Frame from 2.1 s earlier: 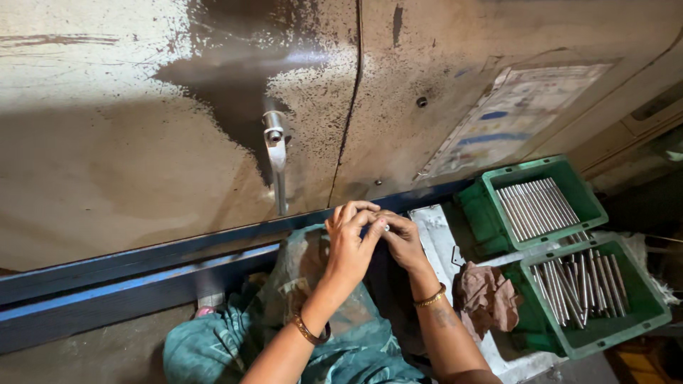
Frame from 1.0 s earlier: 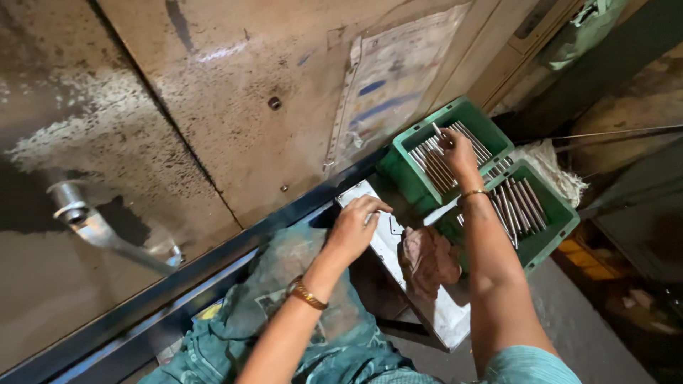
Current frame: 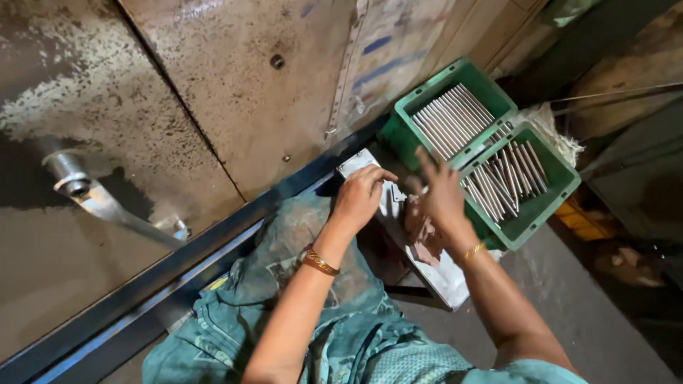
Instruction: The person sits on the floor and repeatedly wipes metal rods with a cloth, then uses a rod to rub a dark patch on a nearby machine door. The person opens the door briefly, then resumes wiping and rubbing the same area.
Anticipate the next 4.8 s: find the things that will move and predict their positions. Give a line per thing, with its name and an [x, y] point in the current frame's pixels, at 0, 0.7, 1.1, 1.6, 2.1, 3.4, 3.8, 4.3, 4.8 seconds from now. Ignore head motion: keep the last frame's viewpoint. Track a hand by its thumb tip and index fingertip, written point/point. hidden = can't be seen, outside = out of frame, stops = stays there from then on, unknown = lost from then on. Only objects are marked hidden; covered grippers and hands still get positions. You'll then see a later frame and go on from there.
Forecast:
pinkish-brown cloth: [424, 237] [424, 230] [400, 163] [391, 168] [381, 166] [322, 208] [155, 319] outside outside
steel rod: hidden hidden hidden hidden hidden hidden [441, 120] [120, 326] [166, 348]
left hand: [378, 183]/[391, 179] [354, 182]/[364, 178] [388, 175]/[378, 147] [359, 153]/[373, 144] [345, 154]/[363, 152] [271, 161]/[308, 164] [65, 322]/[123, 253] outside/[111, 308] outside
right hand: [411, 186]/[420, 154] [415, 208]/[417, 207] [407, 178]/[412, 154] [483, 199]/[492, 197] [475, 198]/[493, 196] [483, 178]/[488, 182] [461, 160]/[456, 162] [192, 316]/[175, 306] [233, 310]/[246, 312]

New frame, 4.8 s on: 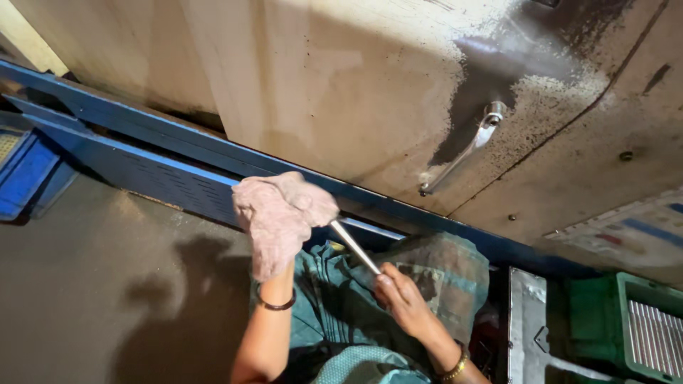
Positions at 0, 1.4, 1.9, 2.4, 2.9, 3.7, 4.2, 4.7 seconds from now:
pinkish-brown cloth: [280, 217] [364, 279] [359, 260] [495, 282] [603, 274] [568, 280] stops
steel rod: [353, 246] [426, 247] [525, 266] hidden hidden [574, 286] [510, 243] [474, 223]
left hand: [258, 192]/[297, 170] [356, 248]/[381, 242] [363, 226]/[381, 215] [506, 291]/[510, 257] [482, 316]/[496, 296] [484, 301]/[497, 286] [480, 290]/[496, 251] [461, 270]/[470, 253]
right hand: [381, 274]/[381, 285] [411, 245]/[382, 235] [572, 256]/[535, 233] [497, 290]/[502, 255] [607, 286]/[621, 284] [560, 287]/[577, 275] [528, 235]/[549, 204] [478, 221]/[488, 184]

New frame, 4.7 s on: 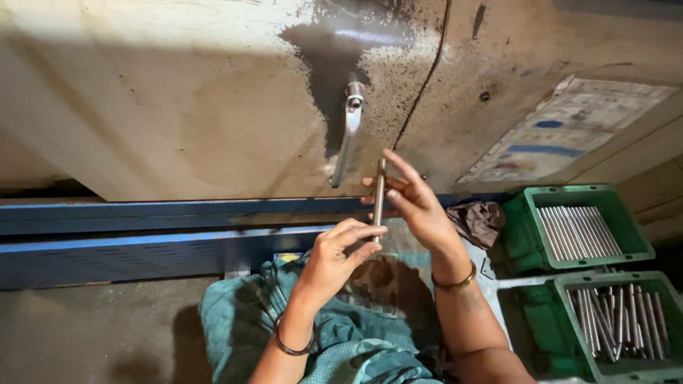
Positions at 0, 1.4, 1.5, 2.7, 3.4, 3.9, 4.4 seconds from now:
steel rod: [380, 199] [463, 90] [457, 90] [466, 103] [451, 100] [433, 99] [429, 99]
left hand: [381, 250]/[383, 231] [349, 138]/[370, 102] [350, 139]/[372, 103] [348, 141]/[377, 105] [345, 141]/[379, 108] [351, 132]/[360, 112] [352, 132]/[352, 118]
right hand: [385, 195]/[382, 156] [459, 77]/[472, 76] [457, 78]/[469, 77] [462, 86]/[463, 69] [444, 84]/[444, 70] [421, 81]/[424, 70] [417, 80]/[419, 70]

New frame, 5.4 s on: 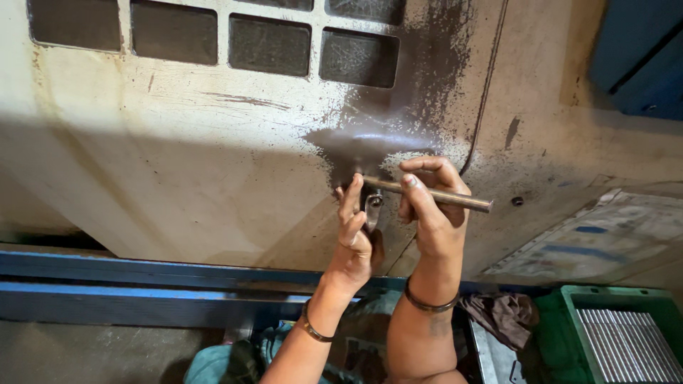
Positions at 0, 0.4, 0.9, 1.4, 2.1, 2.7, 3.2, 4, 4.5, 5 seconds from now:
steel rod: [427, 193] [417, 194] [423, 200] [428, 196] [445, 203] [443, 205] [442, 197] [426, 197] [420, 200] [408, 204]
left hand: [360, 239]/[366, 212] [368, 241]/[368, 225] [364, 220]/[370, 223] [371, 236]/[371, 220] [365, 222]/[357, 200] [367, 220]/[368, 191] [371, 220]/[367, 193] [368, 224]/[352, 226] [360, 227]/[350, 229] [358, 226]/[353, 230]
right hand: [407, 177]/[406, 166] [397, 181]/[396, 170] [406, 186]/[405, 173] [410, 180]/[410, 168] [429, 188]/[428, 175] [427, 189]/[425, 176] [426, 179]/[425, 170] [407, 182]/[405, 170] [398, 187]/[397, 174] [386, 192]/[385, 176]

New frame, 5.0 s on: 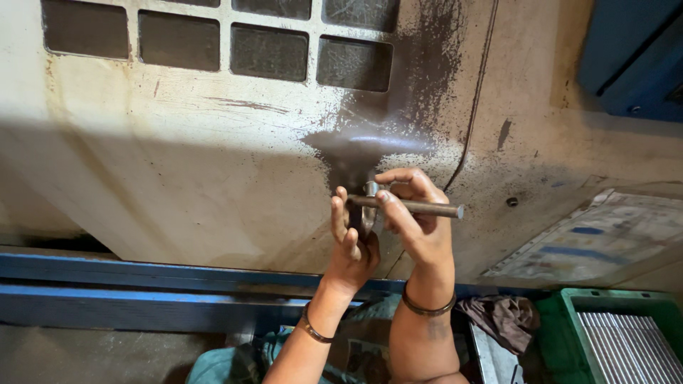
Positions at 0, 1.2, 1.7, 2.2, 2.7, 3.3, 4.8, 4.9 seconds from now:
steel rod: [406, 206] [426, 205] [492, 194] [481, 134] [465, 125] [464, 135] [457, 203] [458, 202]
left hand: [358, 229]/[352, 231] [364, 228]/[356, 224] [368, 225]/[366, 196] [372, 205]/[366, 171] [375, 196]/[372, 156] [375, 201]/[382, 182] [372, 239]/[378, 221] [371, 239]/[377, 221]
right hand: [384, 194]/[383, 179] [410, 194]/[409, 180] [491, 173]/[487, 166] [461, 115]/[486, 96] [448, 113]/[463, 93] [450, 118]/[462, 100] [449, 189]/[465, 169] [451, 189]/[465, 168]

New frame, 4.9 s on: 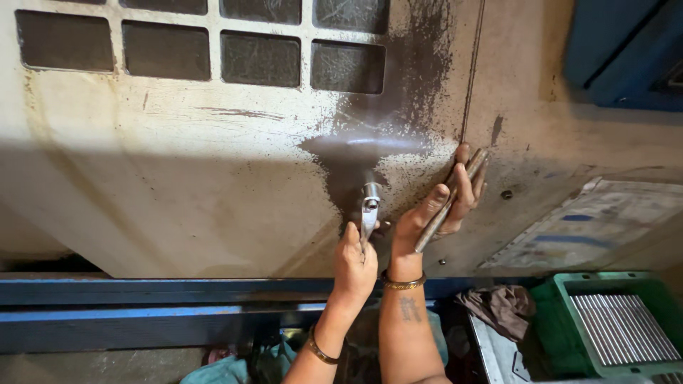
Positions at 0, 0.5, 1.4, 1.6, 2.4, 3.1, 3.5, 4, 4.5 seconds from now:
steel rod: [450, 201] [456, 202] [462, 219] [426, 242] [376, 240] [400, 229] [450, 195] [477, 166] [473, 94]
left hand: [365, 240]/[369, 222] [364, 239]/[361, 217] [378, 273]/[374, 229] [359, 276]/[353, 243] [312, 280]/[319, 269] [348, 267]/[349, 256] [370, 232]/[379, 218] [361, 199]/[384, 171] [366, 187]/[387, 173]
right hand: [443, 188]/[455, 166] [458, 199]/[463, 166] [506, 206]/[441, 220] [463, 227]/[390, 253] [449, 205]/[400, 217] [410, 222]/[382, 217] [443, 190]/[436, 172] [465, 155]/[473, 130] [454, 84]/[467, 62]

